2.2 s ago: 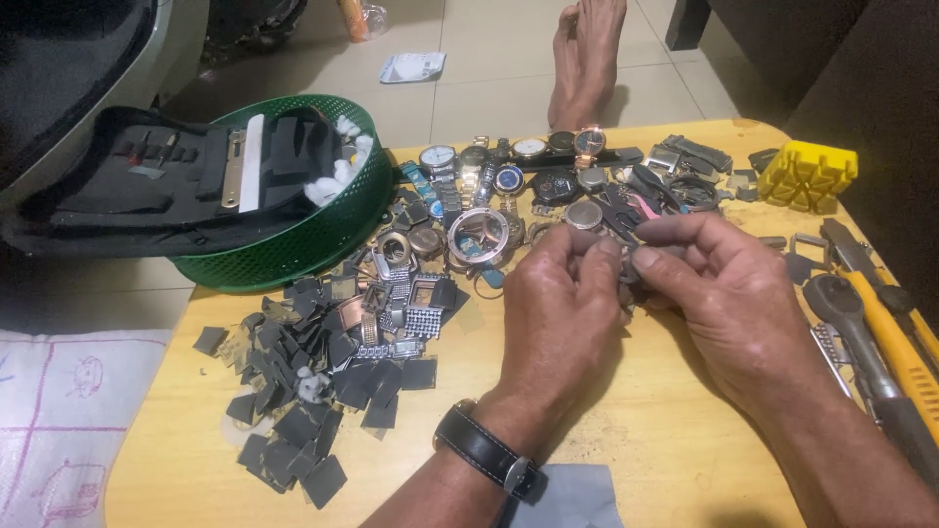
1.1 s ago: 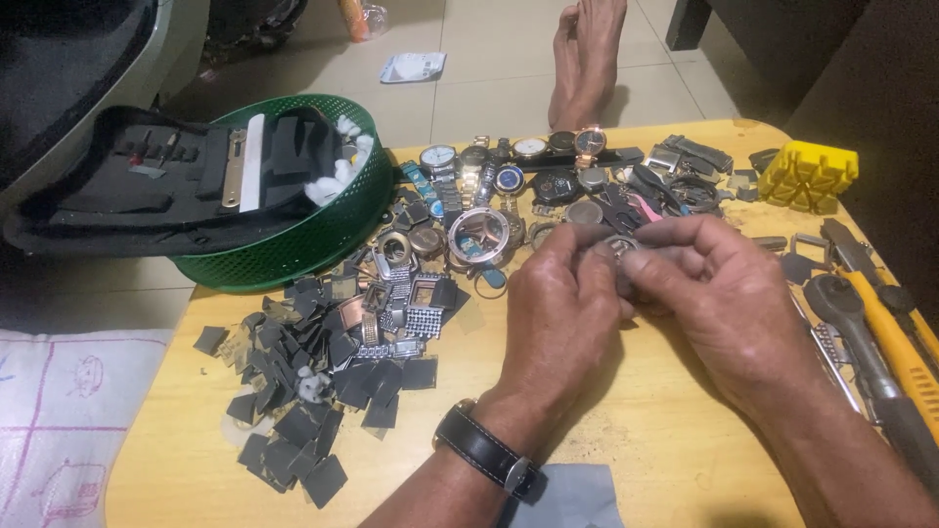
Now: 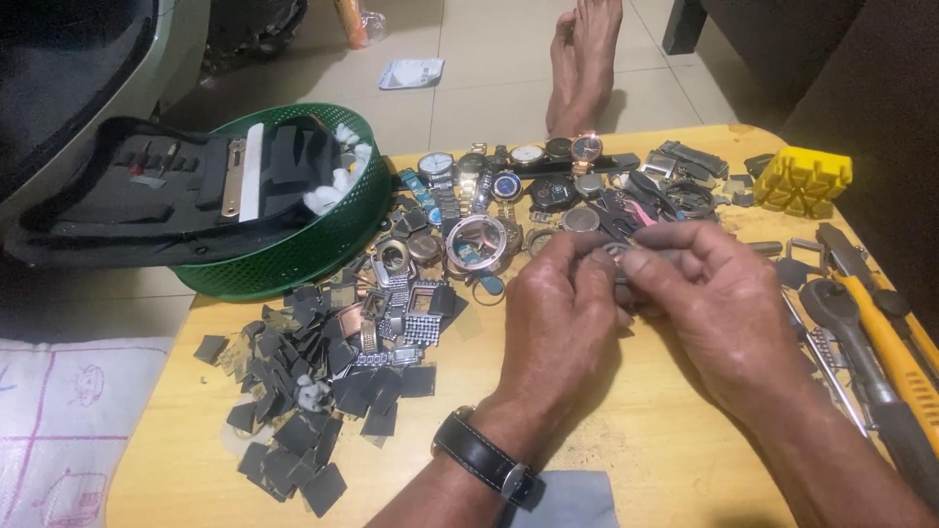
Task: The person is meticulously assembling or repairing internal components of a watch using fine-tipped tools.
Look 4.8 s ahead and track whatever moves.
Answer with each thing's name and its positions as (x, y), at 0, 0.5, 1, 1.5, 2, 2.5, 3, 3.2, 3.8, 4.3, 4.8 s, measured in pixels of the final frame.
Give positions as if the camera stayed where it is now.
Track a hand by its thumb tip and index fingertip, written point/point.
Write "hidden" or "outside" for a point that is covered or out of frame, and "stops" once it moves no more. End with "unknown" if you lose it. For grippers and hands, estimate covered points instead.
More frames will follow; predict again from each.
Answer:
silver metal watch case: (618, 264) (618, 261) (636, 282) (631, 280) (623, 276) stops
left hand: (605, 263)/(618, 246) (603, 264)/(622, 250) (621, 267)/(643, 268) (619, 266)/(638, 258) (607, 266)/(621, 248) (617, 267)/(632, 256) (614, 266)/(630, 259) (612, 264)/(626, 253) (613, 264)/(627, 260) (614, 264)/(631, 267) (607, 260)/(625, 260)
right hand: (640, 267)/(635, 235) (638, 272)/(643, 238) (648, 253)/(646, 246) (648, 257)/(648, 246) (646, 267)/(639, 255) (651, 262)/(645, 246) (646, 259)/(639, 253) (654, 250)/(649, 256) (641, 256)/(642, 254) (644, 259)/(642, 252) (647, 258)/(641, 243)

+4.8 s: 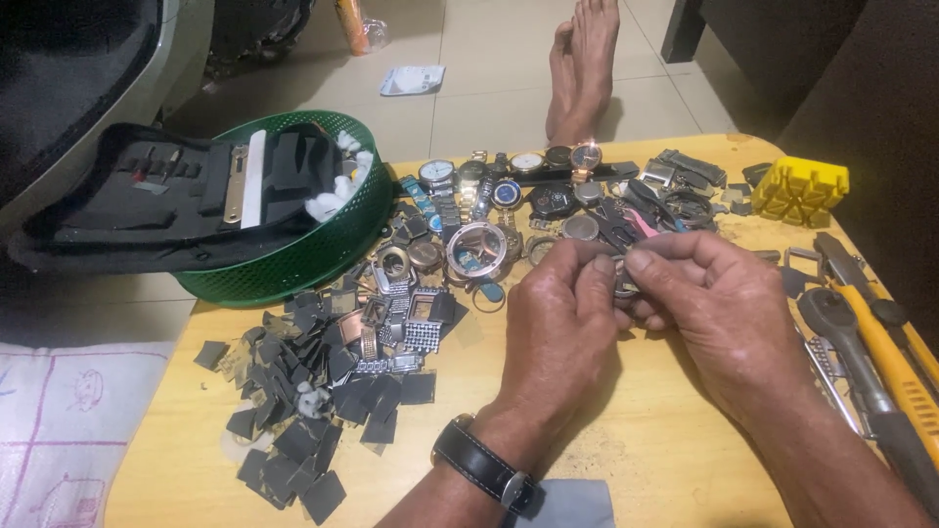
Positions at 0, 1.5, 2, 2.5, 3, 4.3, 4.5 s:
left hand: (608, 269)/(625, 269) (605, 265)/(618, 259) (607, 262)/(622, 268) (605, 268)/(626, 263) (621, 272)/(628, 241) (611, 267)/(610, 229) (614, 273)/(608, 229)
right hand: (647, 267)/(641, 252) (654, 272)/(641, 246) (637, 270)/(624, 261) (648, 270)/(641, 257) (651, 257)/(646, 271) (649, 267)/(634, 265) (646, 267)/(637, 268)

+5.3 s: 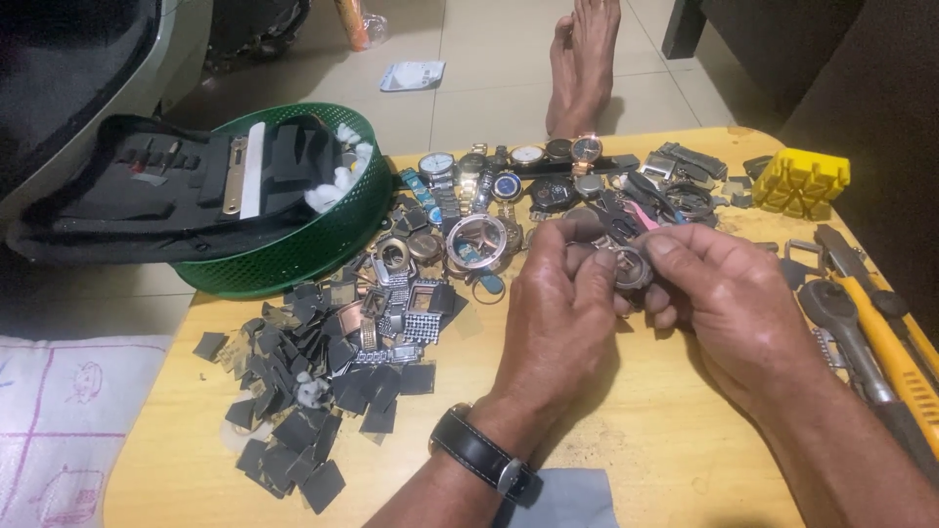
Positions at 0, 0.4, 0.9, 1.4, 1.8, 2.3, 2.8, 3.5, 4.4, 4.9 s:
small folded sandpaper piece: (640, 242) (635, 245) (623, 251) (626, 249) (632, 247) (630, 244) (628, 249) stops
left hand: (607, 261)/(603, 222) (610, 263)/(602, 223) (610, 262)/(605, 224) (611, 262)/(604, 223) (601, 260)/(597, 217) (618, 258)/(626, 250) (617, 264)/(627, 258) (613, 264)/(626, 255) (613, 261)/(595, 212) (610, 261)/(613, 221)
right hand: (660, 250)/(642, 250) (658, 259)/(641, 254) (633, 265)/(620, 268) (641, 264)/(626, 265) (650, 258)/(635, 257) (649, 257)/(635, 254) (643, 258)/(634, 258) (645, 257)/(638, 260) (648, 257)/(638, 258) (646, 257)/(648, 254)

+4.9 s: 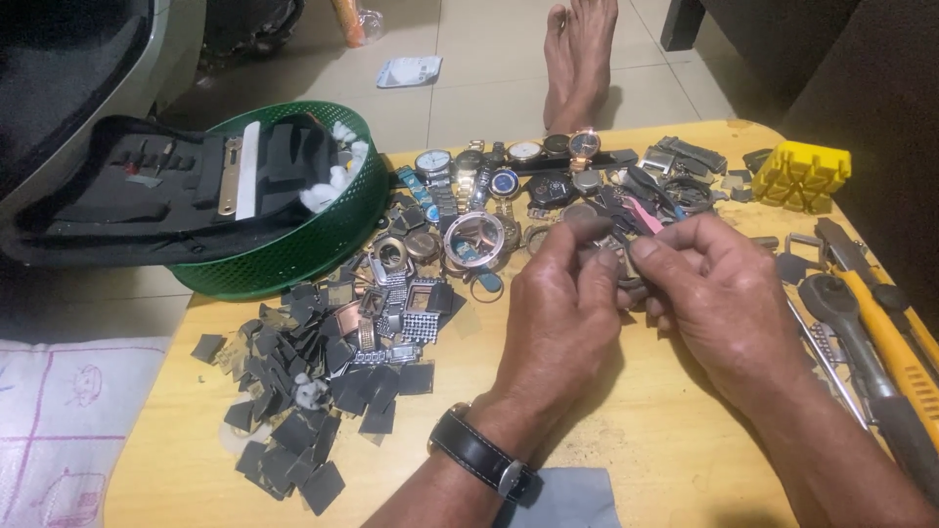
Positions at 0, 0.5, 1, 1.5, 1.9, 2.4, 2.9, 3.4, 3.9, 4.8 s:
silver metal watch case: (624, 268) (624, 270) (627, 272) (620, 264) (632, 278) (636, 274) (629, 276) (622, 273) (618, 265) (609, 256)
small folded sandpaper piece: (627, 252) (624, 254) (627, 251) (624, 256) (632, 259) (637, 256) (632, 259) (622, 261) (627, 263) (619, 271)
left hand: (608, 260)/(611, 220) (612, 267)/(621, 228) (614, 266)/(620, 226) (609, 260)/(615, 219) (618, 268)/(632, 253) (620, 266)/(625, 259) (615, 265)/(627, 262) (610, 263)/(622, 260) (605, 260)/(615, 257) (590, 252)/(584, 214)
right hand: (644, 255)/(646, 252) (646, 255)/(645, 250) (645, 253)/(644, 251) (646, 257)/(647, 251) (651, 253)/(655, 240) (661, 247)/(664, 230) (654, 252)/(660, 240) (641, 266)/(633, 248) (650, 256)/(646, 230) (639, 259)/(636, 233)

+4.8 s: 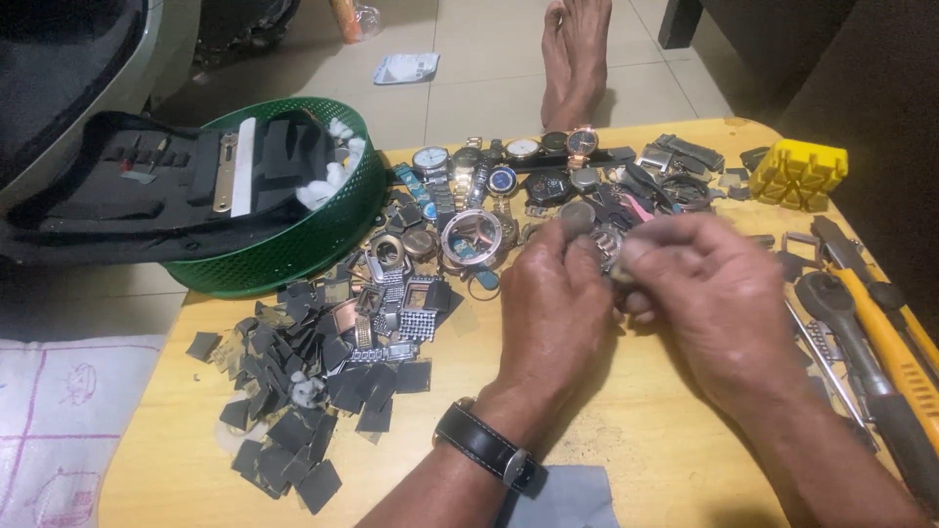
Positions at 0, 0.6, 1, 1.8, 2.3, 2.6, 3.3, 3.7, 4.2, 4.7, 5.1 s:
silver metal watch case: (609, 255) (616, 264) (612, 261) (612, 262) (622, 267) (625, 269) (625, 268) (622, 265) (615, 264) stops
small folded sandpaper piece: (619, 270) (619, 258) (612, 261) (615, 253) (625, 249) (628, 250) (629, 243) (628, 246) (622, 264) (618, 263) (616, 260)
left hand: (590, 251)/(584, 213) (596, 259)/(609, 240) (593, 261)/(606, 232) (596, 257)/(610, 236) (606, 261)/(622, 247) (610, 261)/(620, 252) (615, 262)/(606, 219) (603, 258)/(600, 219) (593, 254)/(594, 221) (594, 261)/(605, 260) (598, 267)/(610, 269)

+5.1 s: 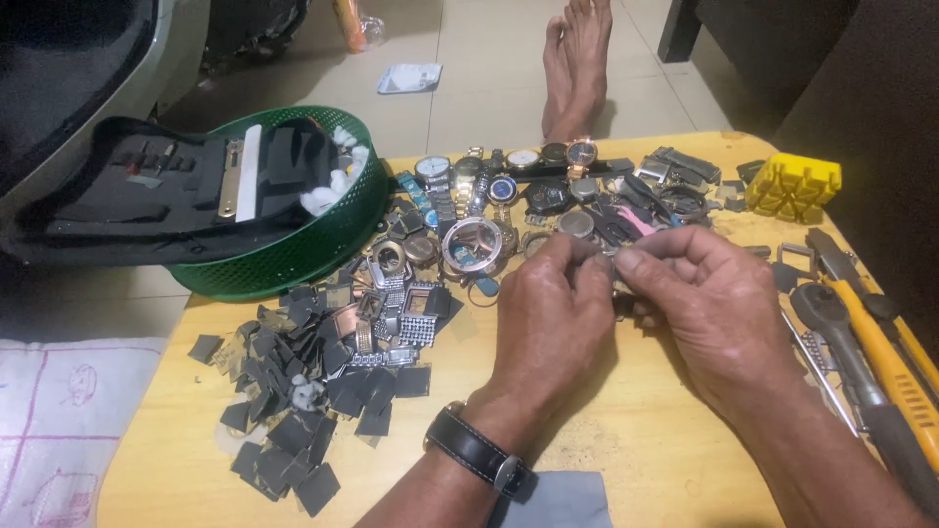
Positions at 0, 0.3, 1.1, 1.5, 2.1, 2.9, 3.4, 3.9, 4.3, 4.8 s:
left hand: (597, 267)/(609, 269) (585, 257)/(589, 218) (590, 252)/(591, 231) (590, 255)/(608, 250) (607, 255)/(624, 267) (603, 262)/(613, 259) (592, 257)/(602, 251) (593, 251)/(598, 247) (591, 249)/(604, 230) (602, 258)/(607, 240)
right hand: (637, 264)/(637, 250) (628, 266)/(619, 240) (627, 273)/(625, 245) (632, 270)/(625, 237) (640, 252)/(643, 234) (637, 250)/(634, 232) (628, 267)/(623, 242) (626, 271)/(622, 243) (625, 272)/(624, 229) (631, 270)/(636, 228)

